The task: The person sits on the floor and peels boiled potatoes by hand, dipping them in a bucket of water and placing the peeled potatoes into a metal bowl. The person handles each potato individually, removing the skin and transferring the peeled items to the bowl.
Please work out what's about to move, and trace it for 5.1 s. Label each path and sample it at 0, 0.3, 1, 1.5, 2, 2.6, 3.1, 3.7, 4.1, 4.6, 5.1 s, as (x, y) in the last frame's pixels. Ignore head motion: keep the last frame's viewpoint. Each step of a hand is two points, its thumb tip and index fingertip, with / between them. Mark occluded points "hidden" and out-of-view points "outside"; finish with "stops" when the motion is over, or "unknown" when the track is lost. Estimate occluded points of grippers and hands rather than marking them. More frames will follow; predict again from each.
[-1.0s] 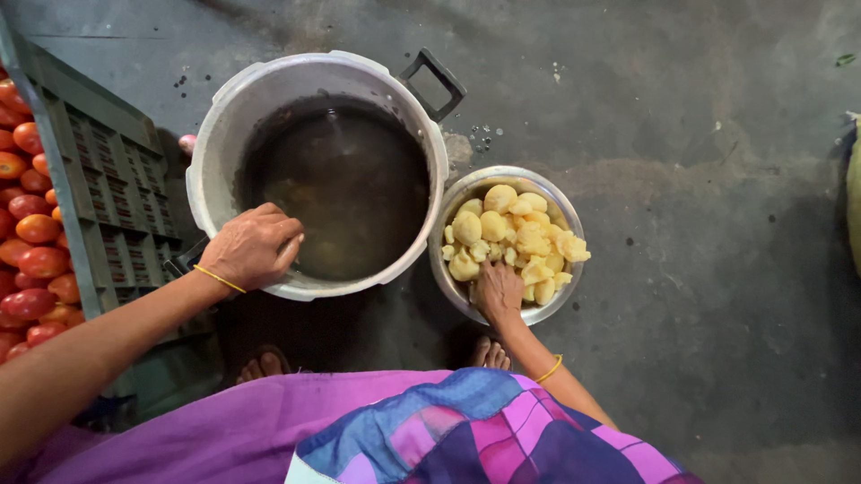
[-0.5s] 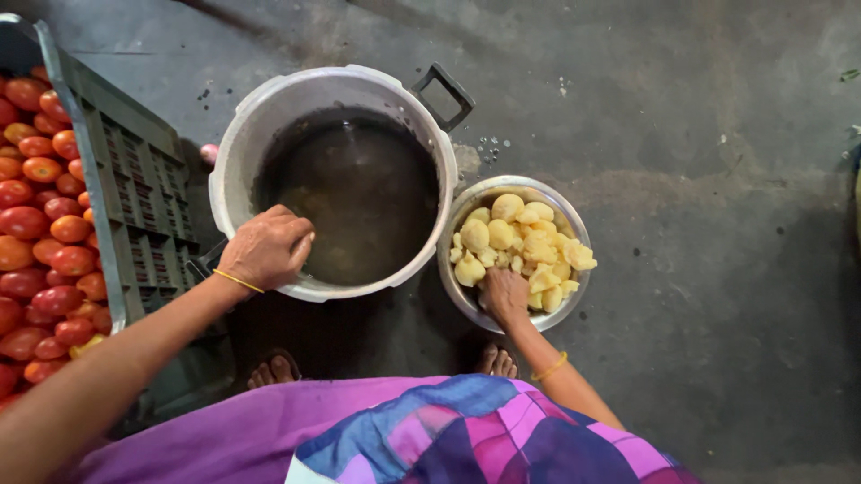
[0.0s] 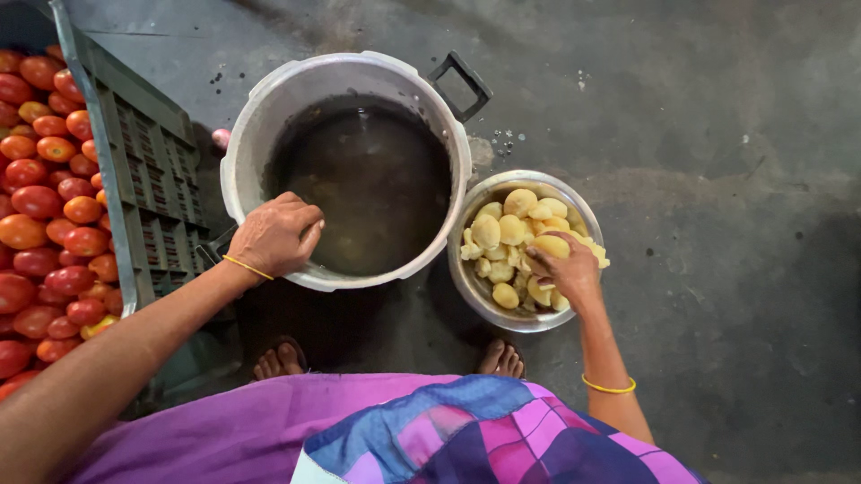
right hand: (529, 252)/(541, 237) (524, 254)/(536, 241) (495, 274)/(510, 258) (523, 280)/(523, 253) (526, 267)/(523, 256) (512, 280)/(529, 277) (497, 292)/(514, 297) (499, 288)/(517, 290) (508, 293)/(529, 283) (533, 284)/(539, 276) (496, 285)/(524, 265)

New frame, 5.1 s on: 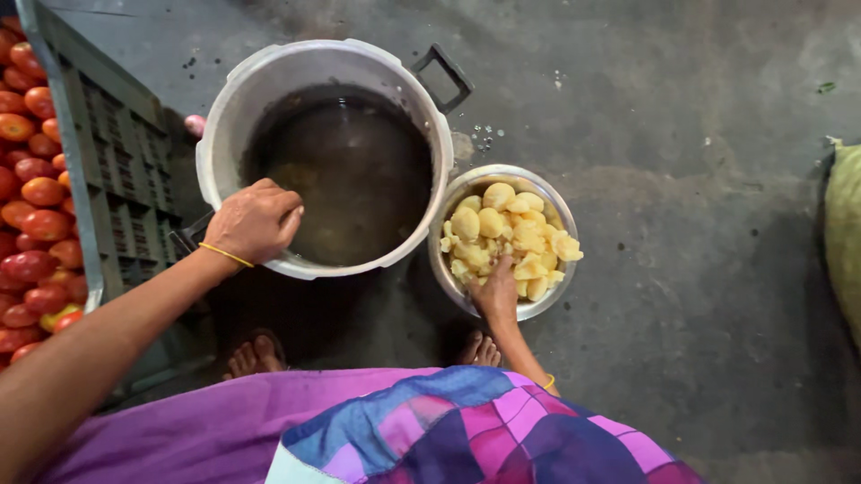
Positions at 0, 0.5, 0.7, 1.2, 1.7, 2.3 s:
peeled boiled potato piece: hidden (500, 277) (517, 265) (519, 256) hidden hidden
right hand: (472, 277)/(499, 259) (489, 278)/(493, 264) (506, 268)/(508, 250) (521, 266)/(519, 243) (507, 271)/(497, 244) (459, 267)/(462, 254)

